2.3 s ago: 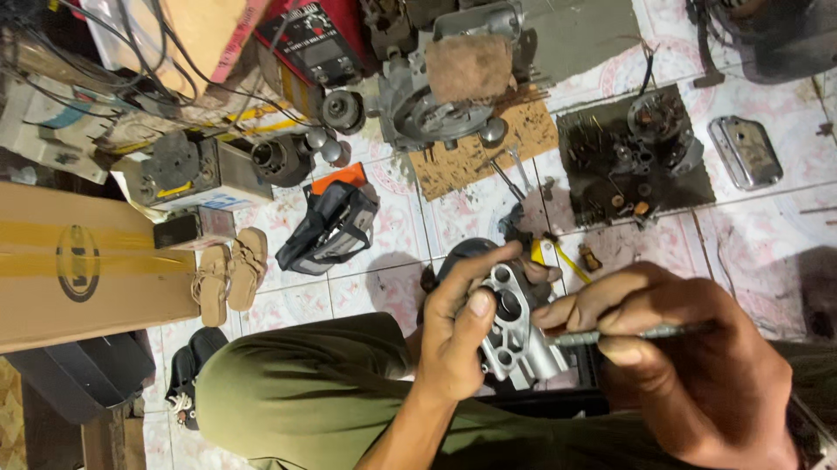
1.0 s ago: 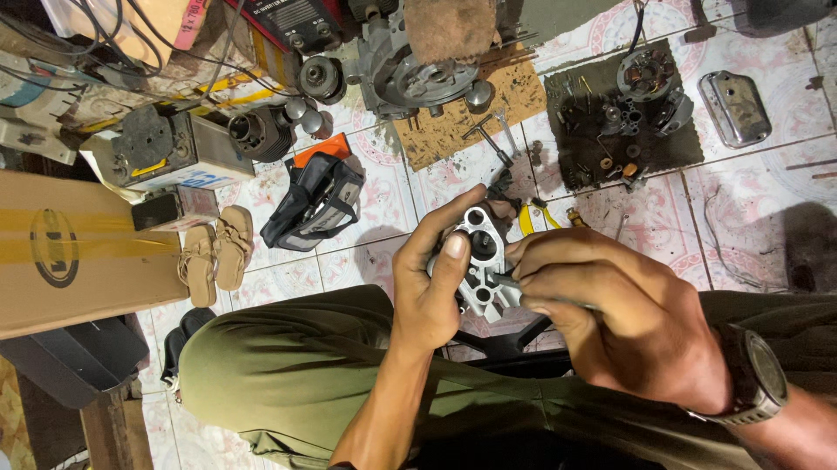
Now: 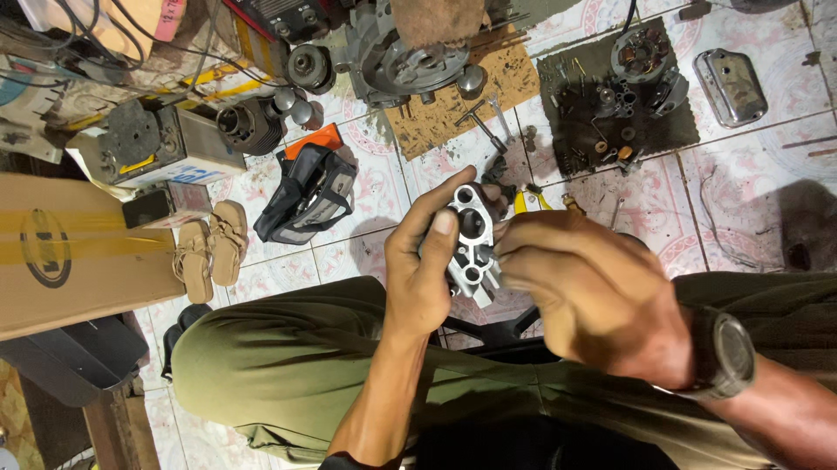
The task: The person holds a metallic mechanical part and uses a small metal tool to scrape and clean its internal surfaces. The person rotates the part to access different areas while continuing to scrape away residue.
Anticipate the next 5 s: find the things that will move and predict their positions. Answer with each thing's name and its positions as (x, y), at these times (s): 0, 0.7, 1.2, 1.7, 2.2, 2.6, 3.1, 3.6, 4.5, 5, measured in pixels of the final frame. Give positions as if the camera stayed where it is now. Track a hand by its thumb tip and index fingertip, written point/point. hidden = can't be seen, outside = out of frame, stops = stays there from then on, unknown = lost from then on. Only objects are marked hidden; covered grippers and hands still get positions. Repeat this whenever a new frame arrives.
silver metal carburetor body: (472, 245) (475, 248) (476, 245) (479, 243) (480, 258) (478, 266) (480, 256) (484, 260) (483, 268) (485, 267)
thin metal scraping tool: (492, 256) (497, 255) (494, 259) (497, 254) (569, 261) (570, 266) (523, 266) (548, 245) (551, 225) (550, 249)
left hand: (452, 222)/(468, 183) (452, 225)/(471, 184) (455, 224)/(469, 182) (460, 218)/(475, 182) (451, 230)/(483, 189) (452, 229)/(488, 189) (448, 217)/(483, 199) (458, 216)/(486, 227) (459, 216)/(499, 220) (458, 216)/(487, 244)
right hand: (532, 280)/(507, 270) (529, 272)/(520, 260) (525, 266)/(506, 263) (547, 289)/(507, 262) (570, 269)/(564, 258) (563, 285)/(562, 268) (534, 264)/(511, 254) (547, 257)/(527, 237) (560, 238)/(551, 225) (561, 255)/(519, 252)

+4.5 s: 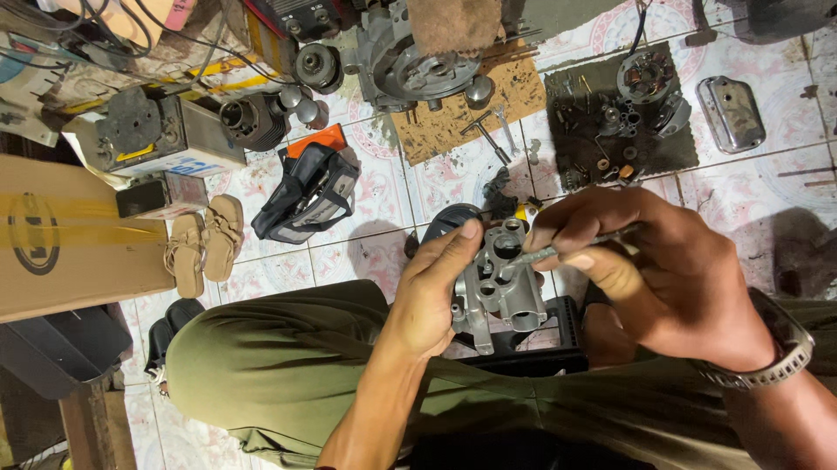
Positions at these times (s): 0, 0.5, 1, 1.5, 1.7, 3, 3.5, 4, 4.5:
silver metal carburetor body: (497, 282) (499, 281) (491, 294) (489, 303) (488, 305) (486, 264) stops
thin metal scraping tool: (575, 244) (571, 268) (576, 276) (526, 294) (518, 296) (506, 275) stops
left hand: (476, 229)/(515, 234) (475, 228)/(503, 258) (479, 233)/(496, 268) (488, 241)/(501, 284) (495, 245)/(511, 273) (465, 228)/(494, 201) (454, 229)/(478, 194) (452, 232)/(471, 197) (455, 235)/(472, 199)
right hand: (584, 258)/(576, 244) (582, 275)/(541, 270) (582, 301)/(553, 272) (614, 301)/(546, 299) (594, 308)/(533, 300) (534, 297)/(520, 286) (538, 295)/(513, 283) (540, 298)/(513, 281) (543, 289)/(520, 273)

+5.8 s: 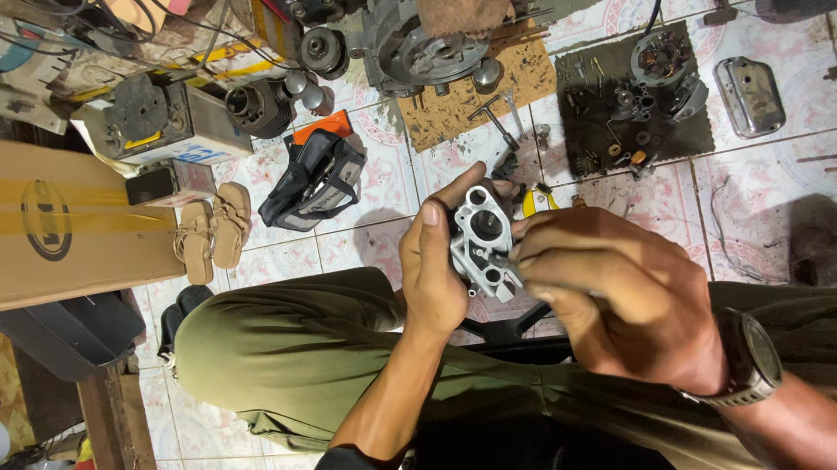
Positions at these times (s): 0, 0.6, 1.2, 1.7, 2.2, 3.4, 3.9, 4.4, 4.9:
silver metal carburetor body: (485, 243) (480, 228) (476, 237) (472, 231) (469, 227) (465, 219) stops
left hand: (433, 214)/(479, 178) (426, 224)/(457, 179) (414, 238)/(444, 184) (417, 238)/(440, 185) (413, 236)/(435, 183) (406, 226)/(426, 168) stops
right hand: (535, 291)/(533, 272) (521, 321)/(489, 296) (552, 332)/(524, 305) (535, 307)/(489, 294) (531, 311)/(489, 292) (534, 290)/(519, 264) (519, 277)/(509, 254) (517, 273)/(517, 254) (518, 281)/(512, 256)

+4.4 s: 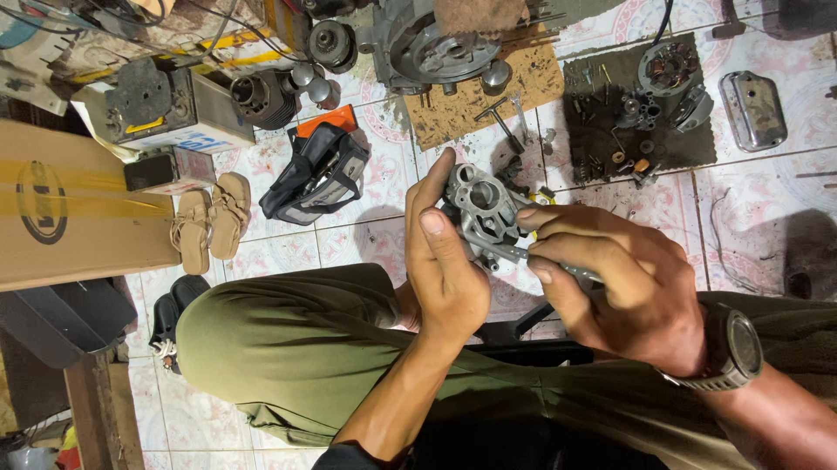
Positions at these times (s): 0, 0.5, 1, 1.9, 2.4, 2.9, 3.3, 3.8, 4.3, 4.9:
silver metal carburetor body: (485, 217) (486, 217) (488, 217) (497, 223) (489, 232) (509, 236) (517, 227) (501, 226) (505, 226) (515, 231)
thin metal scraping tool: (539, 261) (535, 262) (537, 263) (532, 271) (604, 285) (624, 246) (625, 243) (551, 276) (565, 270) (592, 260)
left hand: (429, 222)/(447, 166) (431, 225)/(448, 168) (432, 226)/(450, 165) (439, 231)/(459, 170) (402, 257)/(455, 166) (562, 311)/(458, 162) (469, 244)/(480, 165) (462, 219)/(472, 170) (473, 213)/(477, 170) (478, 210)/(495, 170)
right hand: (538, 272)/(539, 254) (539, 281)/(533, 255) (535, 282)/(536, 257) (535, 284)/(531, 256) (611, 298)/(596, 274) (624, 261)/(623, 245) (644, 249)/(633, 243) (561, 301)/(555, 273) (536, 284)/(547, 256) (591, 280)/(586, 262)

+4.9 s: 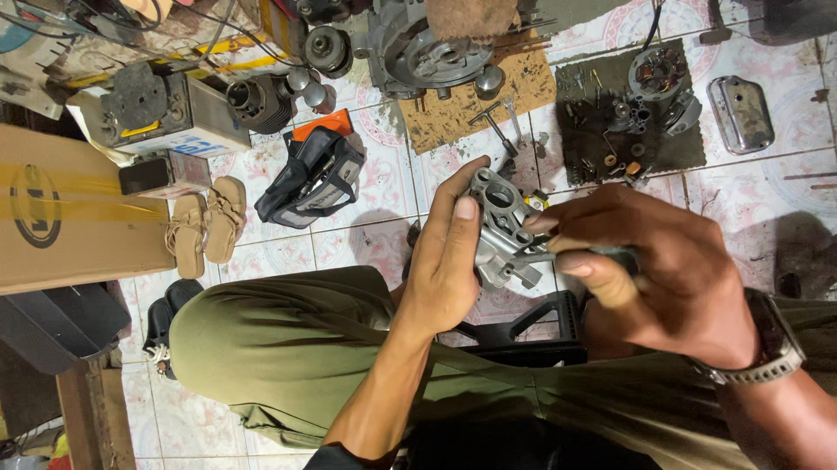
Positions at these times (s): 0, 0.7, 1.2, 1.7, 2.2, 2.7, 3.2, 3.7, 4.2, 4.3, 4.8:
thin metal scraping tool: (575, 255) (517, 268) stops
left hand: (465, 208)/(482, 169) (481, 225)/(474, 167) (487, 224)/(480, 167) (486, 222)/(479, 165) (486, 222)/(482, 166) (485, 219)/(481, 165) (484, 219)/(477, 164) (472, 215)/(474, 165) (471, 213)/(476, 165) (472, 212)/(479, 165) (460, 211)/(478, 164)
right hand: (575, 274)/(571, 257) (541, 274)/(528, 263) (564, 274)/(530, 268) (575, 278)/(528, 270) (558, 264)/(530, 273) (574, 275)/(534, 270) (573, 270)/(525, 271) (565, 272)/(525, 267) (559, 275)/(524, 272) (557, 261)/(523, 268) (589, 289)/(529, 270)

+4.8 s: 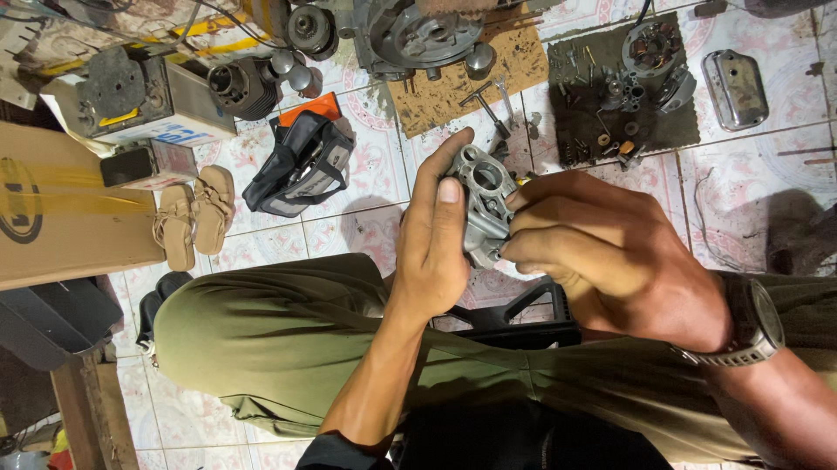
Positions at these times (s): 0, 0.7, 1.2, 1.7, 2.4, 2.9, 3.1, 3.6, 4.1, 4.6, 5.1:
thin metal scraping tool: (502, 252) (585, 212) (586, 205) (598, 198) (571, 222) (560, 227) (558, 226) (558, 220) (644, 177) (579, 210) (571, 218)
left hand: (446, 190)/(465, 142) (417, 193)/(459, 140) (419, 210)/(452, 147) (430, 222)/(455, 152) (449, 217)/(446, 153) (453, 216)/(443, 155) (454, 213)/(443, 155) (453, 215)/(445, 157) (435, 211)/(435, 152) (434, 201)/(436, 148) (430, 201)/(432, 147)
right hand: (581, 269)/(519, 251) (587, 229)/(564, 214) (597, 219)/(581, 203) (615, 211)/(597, 196) (546, 245)/(557, 218) (541, 246)/(541, 221) (541, 248)/(544, 220) (538, 240)/(548, 211) (617, 194)/(631, 182) (566, 227)/(560, 206) (558, 236)/(567, 203)

